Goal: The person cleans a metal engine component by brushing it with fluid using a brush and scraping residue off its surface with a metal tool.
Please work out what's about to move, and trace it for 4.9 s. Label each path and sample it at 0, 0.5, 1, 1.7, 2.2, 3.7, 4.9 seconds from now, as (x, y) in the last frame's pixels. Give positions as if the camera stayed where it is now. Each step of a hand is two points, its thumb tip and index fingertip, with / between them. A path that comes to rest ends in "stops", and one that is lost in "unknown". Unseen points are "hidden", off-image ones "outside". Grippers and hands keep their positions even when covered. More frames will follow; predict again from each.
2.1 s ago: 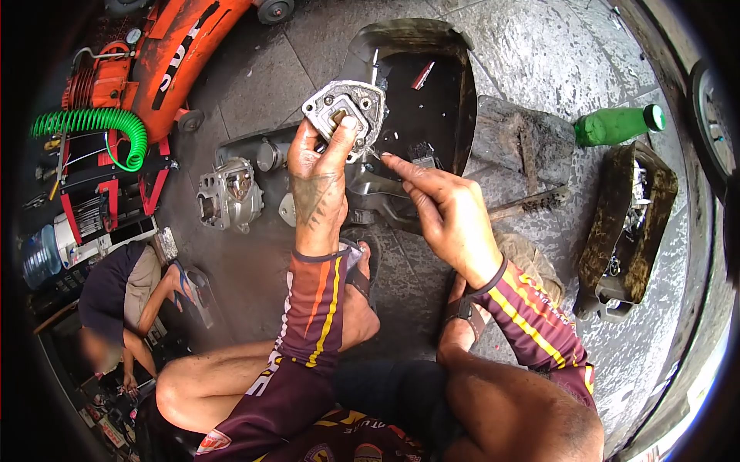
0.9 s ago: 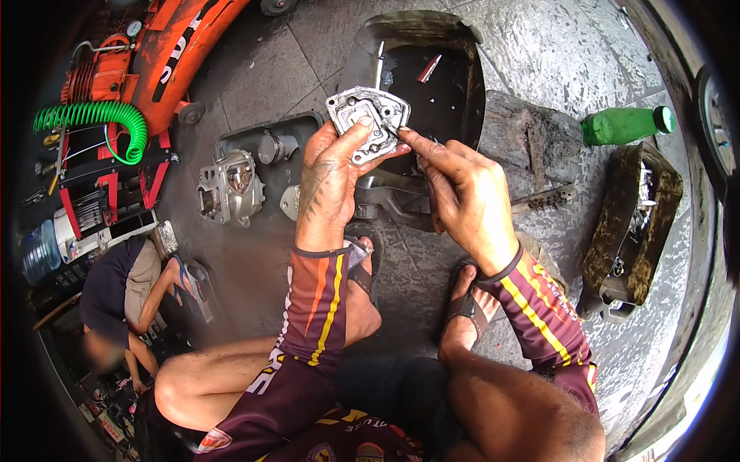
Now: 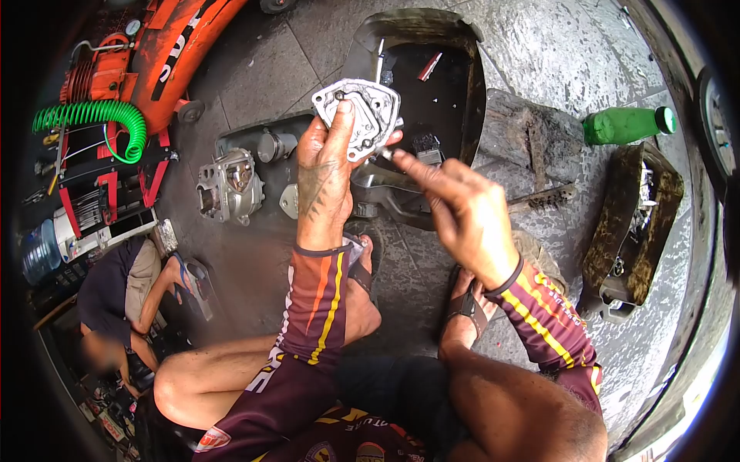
silver metal engine cover: (357, 117) (364, 122) (371, 125) (352, 123) (360, 125) (406, 143) (409, 154)
thin metal pick tool: (388, 155) (382, 156) (384, 153) (387, 149) (464, 107) (484, 97) (541, 116)
left hand: (343, 98)/(366, 99) (311, 106)/(349, 86) (318, 108)/(356, 95) (306, 104)/(339, 98) (319, 114)/(370, 92) (373, 131)/(387, 104) (393, 131)/(415, 125)
right hand: (437, 188)/(407, 151) (429, 191)/(403, 162) (448, 160)/(420, 117) (429, 193)/(400, 156) (463, 141)/(467, 131) (457, 142)/(467, 140) (482, 124)/(476, 131)

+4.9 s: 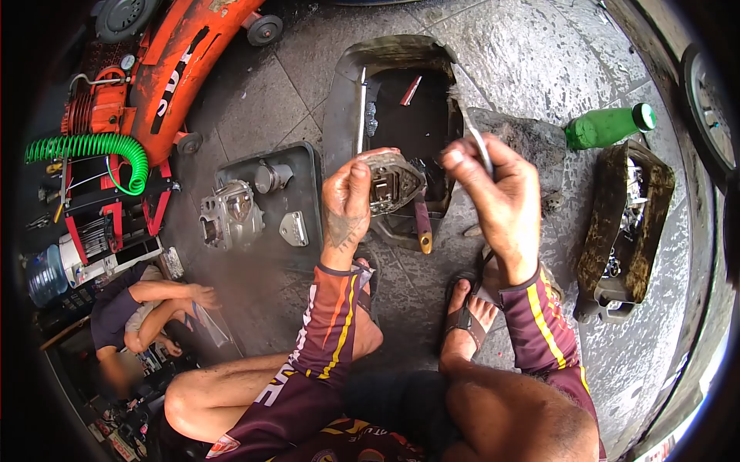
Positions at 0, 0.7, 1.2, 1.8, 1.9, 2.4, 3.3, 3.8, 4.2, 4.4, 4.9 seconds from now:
silver metal engine cover: (388, 184) (368, 162) (377, 167) (381, 172) (383, 170) (373, 175) (365, 189) stops
thin metal pick tool: (481, 150) (551, 254) (523, 247) stops
flat rusty scraper blade: (518, 168) (518, 168) (518, 168) (483, 152) (449, 137) (394, 164) (397, 164) (392, 157) (392, 179) (389, 154) (389, 147)
left hand: (370, 165)/(394, 154) (374, 155)/(375, 149) (329, 150)/(374, 144) (327, 150)/(383, 147) (334, 151)/(383, 147) (310, 173)/(365, 144) (291, 164)/(319, 156) (290, 156)/(308, 151) (294, 161)/(334, 154) (290, 160)/(321, 151) (286, 158)/(325, 147)
right hand: (448, 153)/(445, 158) (551, 264)/(557, 259) (530, 193)/(546, 195) (494, 186)/(488, 178) (459, 166)/(465, 162) (405, 176)/(414, 167) (416, 170)/(429, 174) (411, 165)/(422, 168) (412, 187)/(424, 193) (409, 165)/(419, 170) (409, 159)/(419, 165)

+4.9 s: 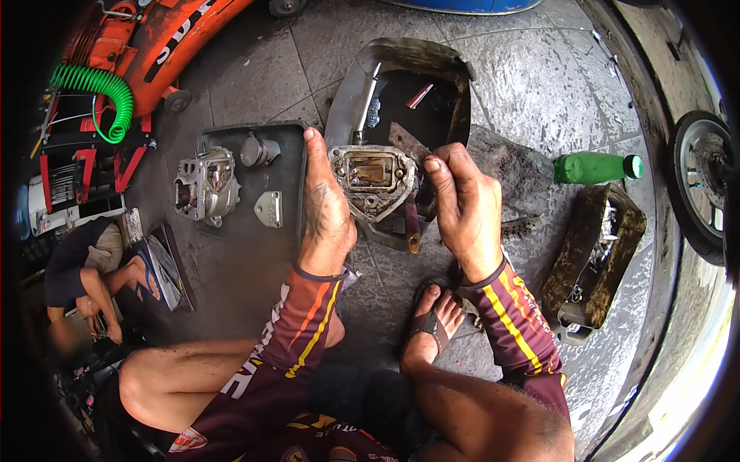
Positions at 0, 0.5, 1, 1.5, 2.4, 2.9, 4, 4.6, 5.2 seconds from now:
silver metal engine cover: (372, 180) (367, 179) (367, 178) (374, 180) (367, 179) (360, 169) (361, 167) (364, 169) (368, 167)
flat rusty scraper blade: (409, 143) (406, 164) (420, 163) (431, 164) (410, 172) (403, 180) (412, 164) (397, 183) (394, 185)
left hand: (298, 131)/(332, 130) (295, 129)/(319, 130) (311, 120)/(336, 123) (316, 121)/(331, 125) (310, 117)/(333, 119) (289, 130)/(336, 130) (285, 141)/(339, 132) (291, 163)/(347, 139) (300, 159)/(335, 142)
right hand: (428, 159)/(434, 167) (427, 177)/(434, 183) (441, 178)/(450, 183) (447, 180)/(455, 187) (432, 185)/(437, 190) (421, 194)/(426, 200) (428, 181)/(431, 189) (413, 196)/(417, 204) (417, 198)/(419, 203)

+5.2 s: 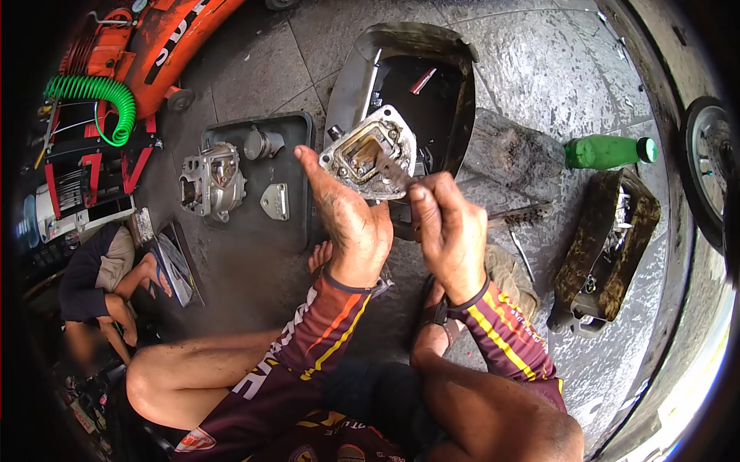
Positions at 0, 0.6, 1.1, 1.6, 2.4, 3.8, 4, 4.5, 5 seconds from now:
silver metal engine cover: (370, 155) (370, 151) (376, 145) (376, 155) (371, 160) (373, 166) (372, 163) (377, 166) (371, 170)
flat rusty scraper blade: (395, 172) (399, 170) (415, 153) (423, 147) (415, 153) (420, 140) (422, 137) (422, 141) (402, 168)
left hand: (297, 149)/(335, 131) (297, 149)/(347, 128) (296, 144)/(376, 113) (292, 141)/(321, 121) (300, 135)/(324, 125) (294, 134)/(351, 126) (285, 132)/(359, 124) (299, 126)/(387, 124) (292, 140)/(366, 135)
right hand: (419, 184)/(422, 190) (417, 190)/(419, 195) (431, 175)/(431, 178) (433, 164)/(432, 124) (435, 175)/(420, 138) (442, 164)/(426, 122) (443, 160)/(427, 116) (442, 164)/(425, 117) (427, 201)/(407, 160)

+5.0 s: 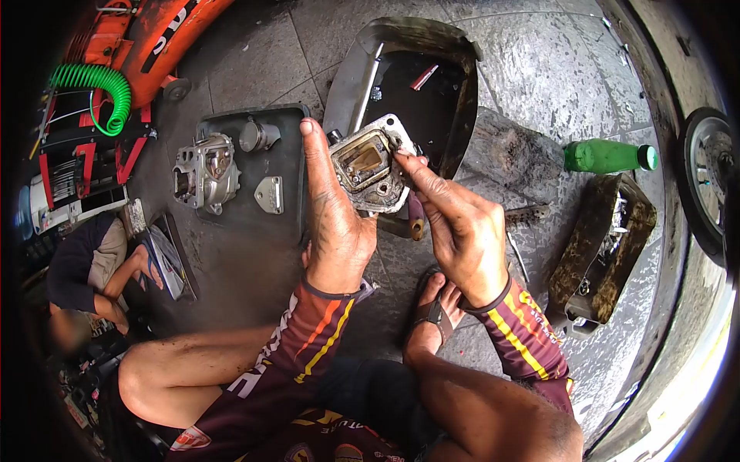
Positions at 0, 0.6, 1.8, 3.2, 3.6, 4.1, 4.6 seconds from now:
silver metal engine cover: (371, 165) (369, 163) (379, 157) (379, 162) (378, 157) (402, 156) (369, 161)
flat rusty scraper blade: (404, 165) (402, 163) (424, 145) (383, 190) (399, 172) (432, 150) (401, 176)
left hand: (290, 132)/(366, 129) (291, 140)/(341, 122) (289, 154)/(326, 131) (284, 167)/(365, 137) (301, 148)/(380, 123) (342, 125)/(438, 116) (324, 139)/(365, 110)
right hand: (428, 199)/(409, 157) (422, 194)/(407, 150) (444, 173)/(432, 124) (407, 223)/(391, 175) (413, 210)/(406, 157) (449, 177)/(439, 133) (419, 201)/(405, 154)

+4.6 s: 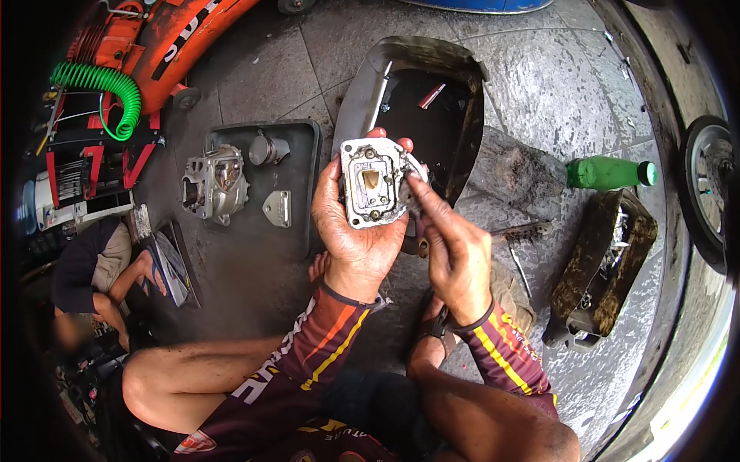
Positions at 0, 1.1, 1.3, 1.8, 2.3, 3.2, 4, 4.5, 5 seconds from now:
silver metal engine cover: (379, 181) (378, 190) (379, 189) (390, 193) (387, 180) (387, 180) (400, 187) (374, 175) (384, 187)
flat rusty scraper blade: (410, 196) (388, 217) (385, 219) (406, 225) (589, 187) (408, 183) (428, 200) (449, 162) (412, 184)
left hand: (337, 158)/(376, 132) (321, 175)/(363, 139) (322, 172)/(367, 136) (313, 181)/(371, 138) (314, 154)/(383, 134) (336, 136)/(400, 141) (352, 132)/(417, 146) (317, 128)/(385, 132) (331, 134)/(403, 144)
right hand: (427, 221)/(415, 175) (409, 247)/(395, 202) (406, 249)/(394, 202) (404, 243)/(405, 207) (553, 192)/(576, 157) (417, 196)/(428, 187) (416, 208)/(420, 217) (450, 178)/(456, 181) (422, 191)/(431, 195)

